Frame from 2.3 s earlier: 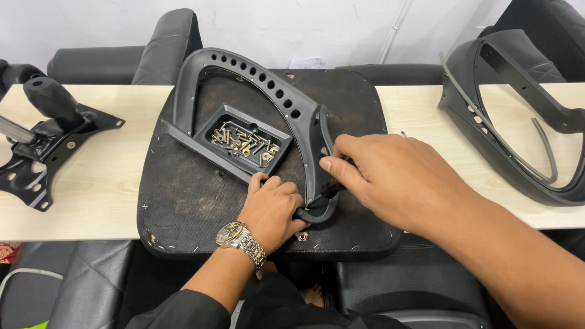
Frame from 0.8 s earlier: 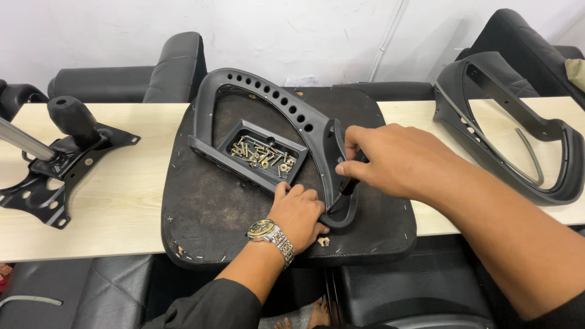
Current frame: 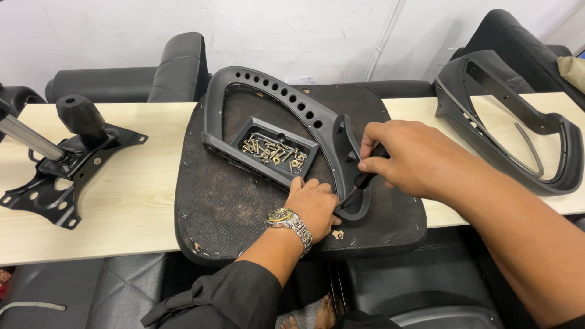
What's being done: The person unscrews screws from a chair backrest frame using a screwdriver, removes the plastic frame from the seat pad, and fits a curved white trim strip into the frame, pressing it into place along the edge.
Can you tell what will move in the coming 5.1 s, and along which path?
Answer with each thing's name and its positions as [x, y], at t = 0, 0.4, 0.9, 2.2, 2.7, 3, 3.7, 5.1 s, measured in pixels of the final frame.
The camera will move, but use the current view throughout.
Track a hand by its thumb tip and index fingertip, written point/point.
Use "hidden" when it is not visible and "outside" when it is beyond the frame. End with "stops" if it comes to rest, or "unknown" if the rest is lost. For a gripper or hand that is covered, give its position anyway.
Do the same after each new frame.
black-handled screwdriver: [362, 180] [366, 183] [361, 183] [365, 182] [363, 182] [366, 182] [359, 183] [351, 184]
right hand: [365, 168]/[375, 162] [373, 184]/[369, 169] [364, 183]/[356, 162] [362, 164]/[376, 160] [361, 168]/[374, 166] [374, 193]/[362, 189] [368, 195]/[356, 182] [352, 197]/[348, 184]

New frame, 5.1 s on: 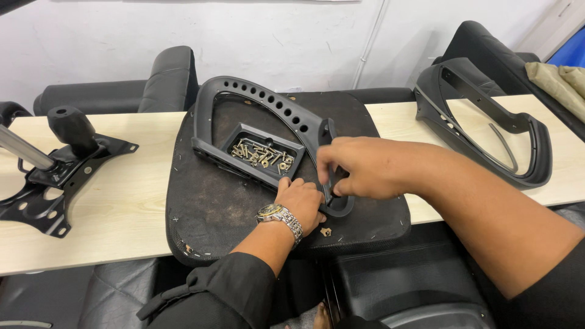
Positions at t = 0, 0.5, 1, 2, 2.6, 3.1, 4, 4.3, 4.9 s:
black plastic loop frame with fitted trim: [298, 118] [298, 116] [300, 117] [318, 113] [310, 117] [297, 95] [339, 58] [386, 60] [380, 73]
black-handled screwdriver: [335, 181] [346, 177] [373, 153] hidden hidden hidden hidden hidden [428, 106]
left hand: [323, 220]/[321, 205] [324, 220]/[319, 207] [324, 221]/[323, 204] [234, 164]/[227, 185] [257, 152]/[252, 171] [267, 95]/[243, 110] [397, 150]/[401, 115] [445, 147]/[431, 129] [392, 84]/[377, 94]
right hand: [337, 194]/[333, 182] [341, 170]/[337, 153] [381, 135]/[387, 139] [363, 157]/[361, 158] [341, 183]/[352, 169] [346, 161]/[340, 170] [444, 92]/[428, 110] [444, 131]/[447, 136] [448, 130]/[449, 128]

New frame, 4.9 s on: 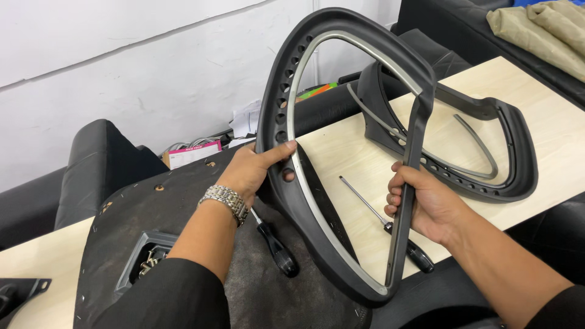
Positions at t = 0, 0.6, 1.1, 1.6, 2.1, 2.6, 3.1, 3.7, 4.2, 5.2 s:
black plastic loop frame with fitted trim: [276, 137] [248, 163] [266, 179] [347, 173] [384, 177] [365, 109] [390, 198] stops
black plastic loop frame: [430, 164] [430, 164] [417, 155] [511, 126] [525, 146] [446, 177] [166, 292] outside outside outside
curved white trim strip: [430, 155] [430, 155] [417, 149] [512, 120] [497, 142] [429, 171] [184, 272] outside outside outside
black tray of screws: [149, 261] [149, 261] [149, 261] [149, 261] [149, 261] [149, 261] [149, 261] [149, 261] [149, 261] [293, 199]
left hand: [295, 146]/[287, 155] [258, 157]/[259, 174] [264, 161]/[277, 178] [335, 151]/[348, 167] [379, 158]/[377, 178] [356, 163]/[367, 172] [196, 229]/[228, 205] [41, 277]/[50, 265] outside/[15, 313] [97, 286]/[111, 293]
right hand: [391, 177]/[395, 169] [396, 144]/[415, 119] [404, 171]/[425, 154] [477, 146]/[512, 130] [444, 179]/[473, 144] [395, 205]/[423, 176] [249, 260]/[274, 206] outside [235, 249]/[236, 232] [335, 203]/[353, 196]

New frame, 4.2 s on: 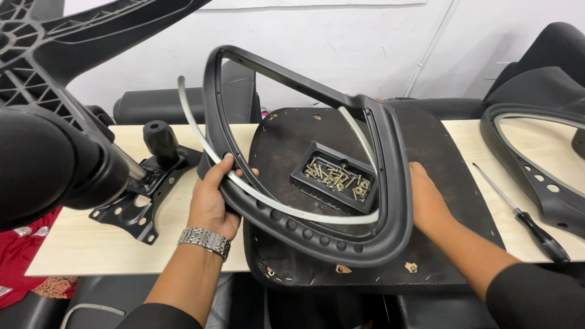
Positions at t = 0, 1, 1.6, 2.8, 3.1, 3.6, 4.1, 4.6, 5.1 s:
black plastic loop frame: [251, 206] [286, 222] [311, 219] [309, 220] [316, 224] [315, 209] [294, 194] [290, 186] [286, 182]
curved white trim strip: [261, 198] [293, 212] [315, 218] [318, 216] [322, 214] [332, 198] [312, 186] [311, 186] [302, 187]
black tray of screws: [335, 178] [443, 156] [490, 165] [499, 172] [508, 179] stops
left hand: [228, 156]/[234, 164] [274, 172]/[278, 182] [310, 166]/[307, 178] [315, 150]/[277, 158] [320, 160]/[294, 146] [313, 189]/[300, 207] [293, 164]/[277, 166] [388, 237]/[370, 183] [378, 258]/[359, 232]
right hand: [390, 179]/[389, 168] [474, 171]/[485, 173] [523, 182]/[532, 188] [520, 170]/[525, 166] [413, 201]/[405, 192] [353, 235]/[358, 235] [372, 196]/[363, 191] [390, 191]/[388, 198] [449, 196]/[448, 172]

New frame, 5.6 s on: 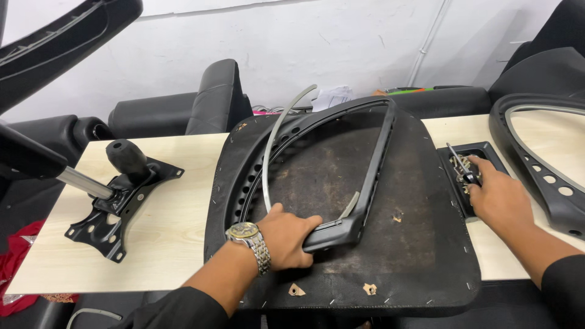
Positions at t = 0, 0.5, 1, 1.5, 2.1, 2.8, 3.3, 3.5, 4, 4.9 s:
black plastic loop frame: [249, 178] [266, 161] [272, 160] [269, 157] [301, 143] [312, 148] [317, 142] [319, 141] [320, 139] [306, 136]
curved white trim strip: [266, 183] [270, 166] [292, 157] [304, 146] [345, 146] [327, 121] [326, 140] [339, 152] [341, 152] [342, 144]
black-handled screwdriver: [467, 174] [489, 168] [492, 170] stops
left hand: [309, 263]/[314, 235] [315, 256]/[302, 211] [333, 249]/[315, 211] [330, 245]/[327, 210] [279, 247]/[289, 203] [285, 223]/[285, 190] [278, 209]/[279, 205] [275, 201]/[275, 197] [277, 202]/[278, 199] [286, 212]/[282, 200]
right hand: [472, 187]/[471, 162] [480, 183]/[491, 161] [459, 153]/[464, 137] [365, 205]/[365, 197] [326, 243]/[327, 234] [289, 199]/[287, 212] [289, 216]/[294, 220] [291, 223]/[292, 223] [293, 224]/[295, 227] [297, 223]/[302, 223]

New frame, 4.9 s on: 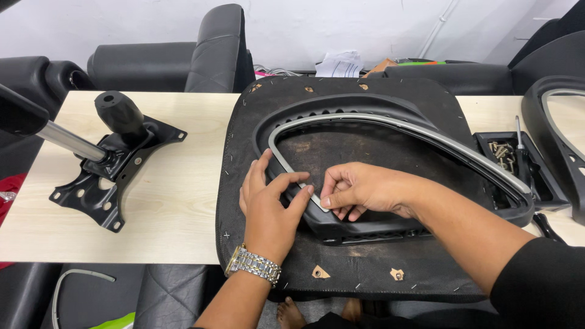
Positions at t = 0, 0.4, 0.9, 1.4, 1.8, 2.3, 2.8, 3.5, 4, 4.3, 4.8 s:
black plastic loop frame: [343, 106] [343, 107] [344, 108] [354, 108] [352, 107] [349, 108] [349, 108] [363, 113] [354, 119] [352, 118] [352, 113]
curved white trim strip: [384, 119] [385, 121] [386, 122] [393, 122] [391, 121] [390, 122] [390, 122] [401, 128] [398, 133] [401, 135] [397, 129]
left hand: [313, 191]/[308, 177] [315, 188]/[268, 144] [304, 182]/[302, 183] [309, 181]/[302, 182] [310, 182]/[305, 183] [290, 167]/[290, 180] [281, 157]/[287, 164] [284, 153]/[284, 163] [280, 160]/[281, 171] [276, 155]/[280, 165] [297, 178]/[273, 164]
right hand: [323, 203]/[327, 203] [320, 207]/[329, 213] [319, 207]/[325, 216] [300, 172]/[301, 185] [298, 176]/[303, 185] [302, 184]/[298, 192] [301, 185]/[304, 203] [293, 148]/[291, 167] [285, 159]/[285, 178] [320, 206]/[315, 218] [313, 196]/[315, 212]

